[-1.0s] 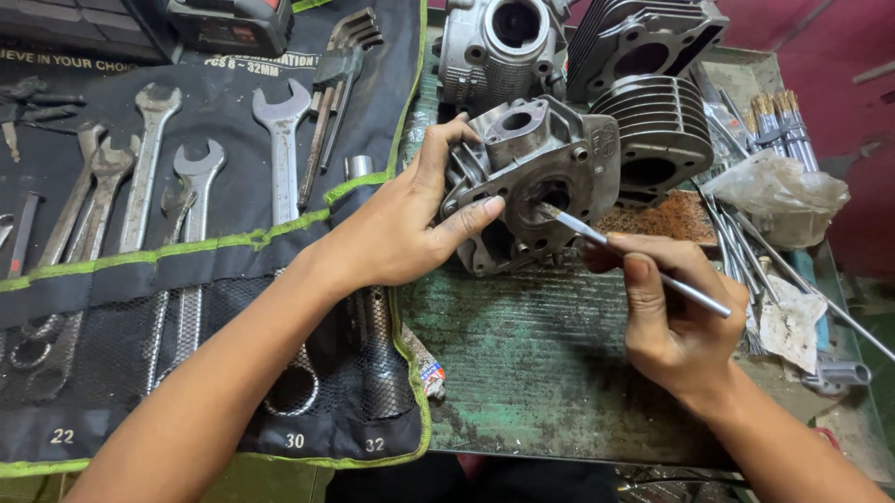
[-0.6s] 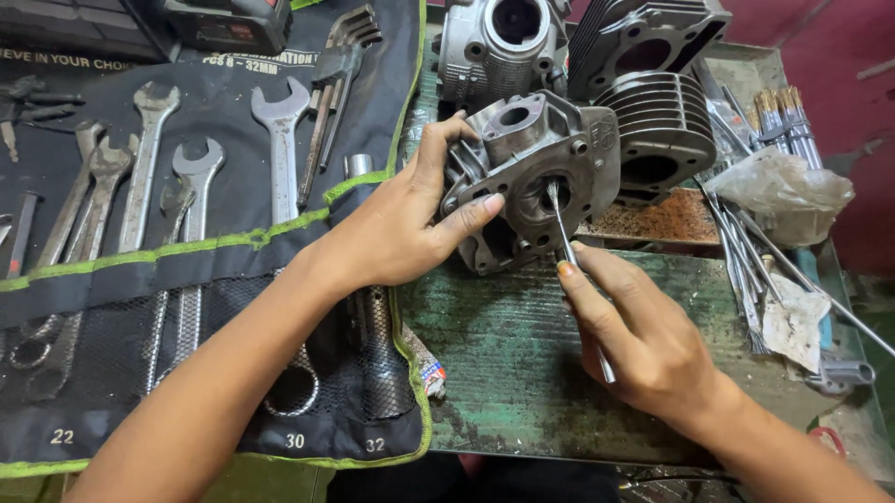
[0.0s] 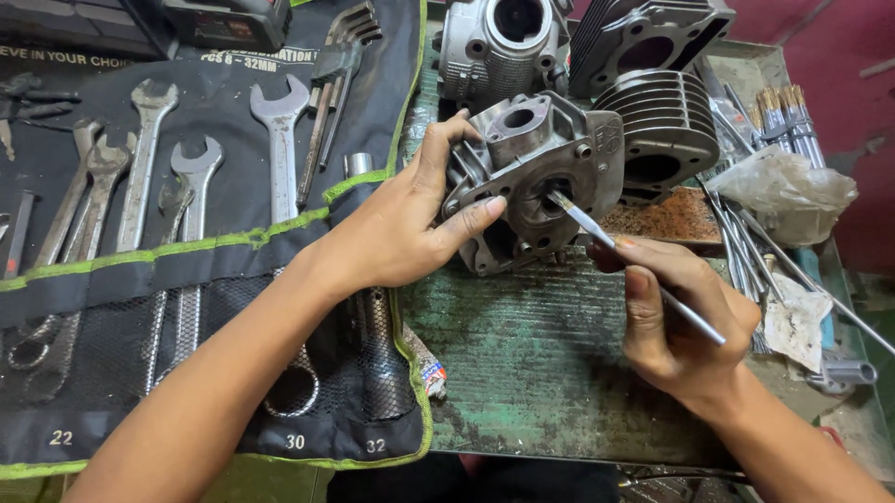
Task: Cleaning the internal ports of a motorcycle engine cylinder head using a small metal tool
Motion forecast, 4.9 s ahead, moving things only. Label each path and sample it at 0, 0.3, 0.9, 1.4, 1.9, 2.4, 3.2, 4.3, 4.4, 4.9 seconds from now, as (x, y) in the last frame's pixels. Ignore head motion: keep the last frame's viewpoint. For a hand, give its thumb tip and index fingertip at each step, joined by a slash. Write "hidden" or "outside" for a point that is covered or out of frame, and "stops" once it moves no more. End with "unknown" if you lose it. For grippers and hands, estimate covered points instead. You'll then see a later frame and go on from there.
thin silver metal brush tool: (638, 268) (622, 280) (608, 282) (650, 250) (586, 287) (643, 260) (641, 262) (625, 274) (644, 255) (612, 280)
right hand: (634, 273)/(630, 247) (618, 288)/(608, 263) (603, 290)/(594, 262) (645, 250)/(626, 236) (581, 302)/(572, 269) (635, 265)/(626, 240) (635, 267)/(627, 240) (616, 280)/(601, 258) (643, 262)/(620, 243) (605, 289)/(593, 264)

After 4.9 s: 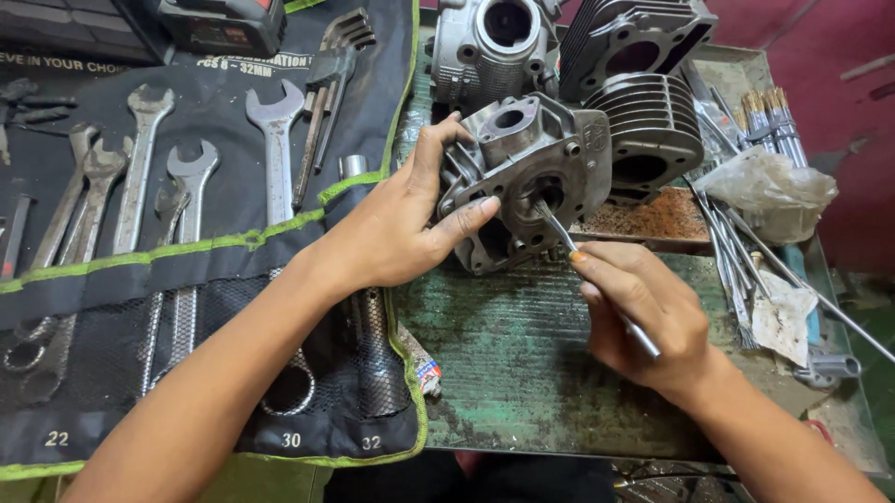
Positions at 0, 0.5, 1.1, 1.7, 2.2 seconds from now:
thin silver metal brush tool: (597, 277) (613, 266) (622, 259) (625, 256) (629, 249)
right hand: (591, 285)/(579, 262) (605, 273)/(599, 251) (615, 263)/(604, 243) (619, 261)/(607, 242) (626, 253)/(604, 236)

